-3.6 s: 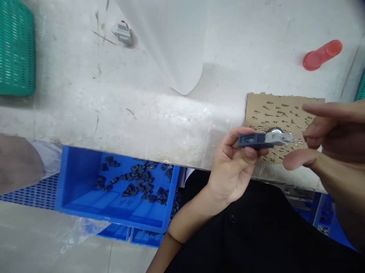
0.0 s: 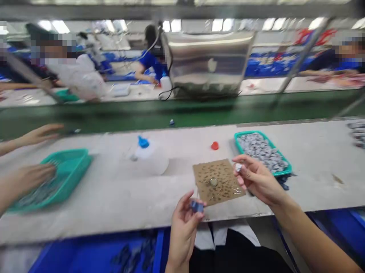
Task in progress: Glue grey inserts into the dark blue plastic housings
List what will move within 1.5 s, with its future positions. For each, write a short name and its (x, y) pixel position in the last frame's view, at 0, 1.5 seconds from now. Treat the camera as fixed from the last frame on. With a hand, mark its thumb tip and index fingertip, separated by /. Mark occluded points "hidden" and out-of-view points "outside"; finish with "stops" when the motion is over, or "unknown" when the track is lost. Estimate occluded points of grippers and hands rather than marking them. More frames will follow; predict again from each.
dark blue plastic housing: (197, 206) (186, 203)
left hand: (200, 213)/(190, 197) (196, 206)/(189, 196)

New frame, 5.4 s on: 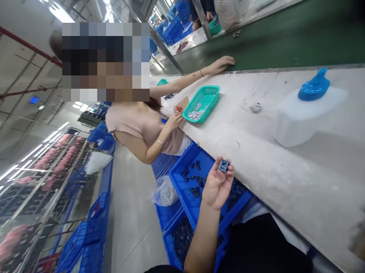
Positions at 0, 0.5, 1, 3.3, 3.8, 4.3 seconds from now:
dark blue plastic housing: (224, 166) (322, 205) (339, 212) (350, 225) (358, 234) (355, 238)
left hand: (224, 167)/(222, 158) (332, 212)/(323, 195) (351, 220)/(333, 202) outside outside outside

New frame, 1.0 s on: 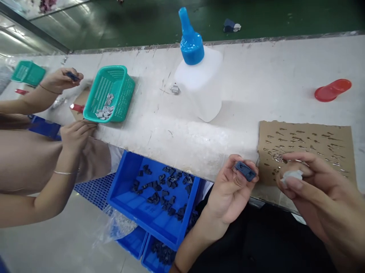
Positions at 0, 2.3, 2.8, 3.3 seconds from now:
dark blue plastic housing: (245, 171) (253, 175) (257, 180) (257, 182)
grey plastic insert: (291, 178) hidden hidden (277, 184)
left hand: (251, 175)/(242, 163) (275, 189)/(261, 174) (273, 183)/(268, 180) (269, 184)/(265, 180)

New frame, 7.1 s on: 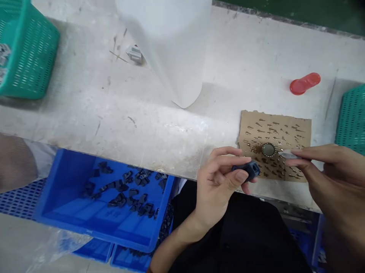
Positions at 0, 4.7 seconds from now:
dark blue plastic housing: (246, 171) outside
left hand: (251, 180)/(251, 161) (238, 201)/(227, 162)

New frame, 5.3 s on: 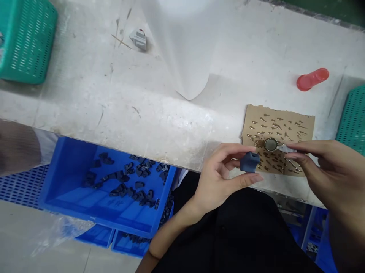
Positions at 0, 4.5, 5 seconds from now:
dark blue plastic housing: (249, 162) outside outside
grey plastic insert: (286, 149) outside outside
grey plastic insert: hidden outside (328, 147)
right hand: (290, 152)/(289, 150) outside unknown

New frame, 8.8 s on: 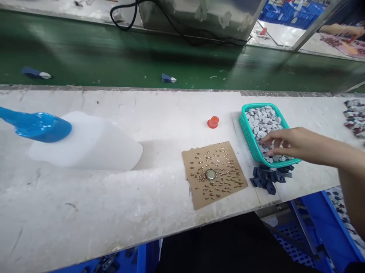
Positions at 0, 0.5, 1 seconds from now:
grey plastic insert: hidden (274, 146) (248, 166)

